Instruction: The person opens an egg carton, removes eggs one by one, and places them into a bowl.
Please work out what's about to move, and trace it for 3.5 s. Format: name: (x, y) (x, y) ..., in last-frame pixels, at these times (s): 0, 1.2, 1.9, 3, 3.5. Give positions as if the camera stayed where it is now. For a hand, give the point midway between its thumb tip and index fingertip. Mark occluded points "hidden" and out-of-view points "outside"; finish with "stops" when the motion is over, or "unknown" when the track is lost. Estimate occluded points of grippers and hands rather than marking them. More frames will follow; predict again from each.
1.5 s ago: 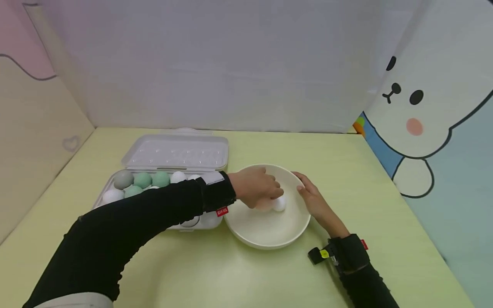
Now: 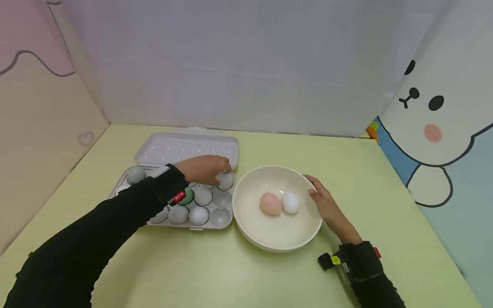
white egg: (225, 181) (235, 153) (263, 187) (278, 204) (278, 206)
left hand: (223, 180) (235, 157) (263, 189) (280, 200) (279, 201)

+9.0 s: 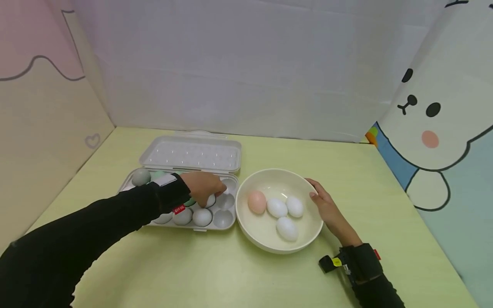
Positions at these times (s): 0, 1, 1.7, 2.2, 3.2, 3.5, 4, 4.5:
white egg: (210, 199) (248, 195) (265, 215) (265, 221) (256, 213) stops
white egg: (202, 217) (202, 217) (202, 217) (202, 217) (202, 217) (202, 217) (202, 215) (210, 196)
left hand: (208, 199) (246, 194) (264, 213) (263, 218) (210, 192) (203, 210) (203, 215) (208, 198)

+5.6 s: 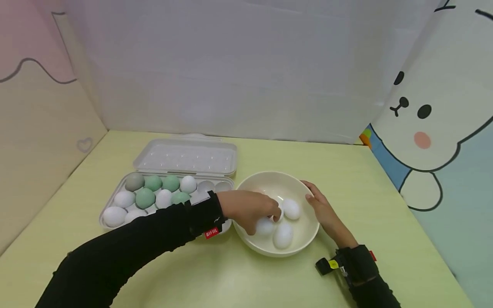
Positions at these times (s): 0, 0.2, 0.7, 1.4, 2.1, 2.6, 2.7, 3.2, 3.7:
white egg: (265, 226) (266, 230) (265, 231) (267, 239) stops
white egg: (188, 184) (188, 184) (188, 184) (188, 184) (190, 187) (191, 187) (190, 187) (203, 175) (264, 172)
left hand: (261, 225) (262, 230) (263, 232) (250, 210) (190, 188) (192, 190) (192, 189) (205, 177) (265, 174)

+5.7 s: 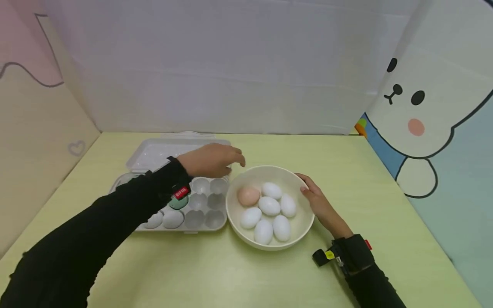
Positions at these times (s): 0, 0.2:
left hand: (236, 170) (202, 173)

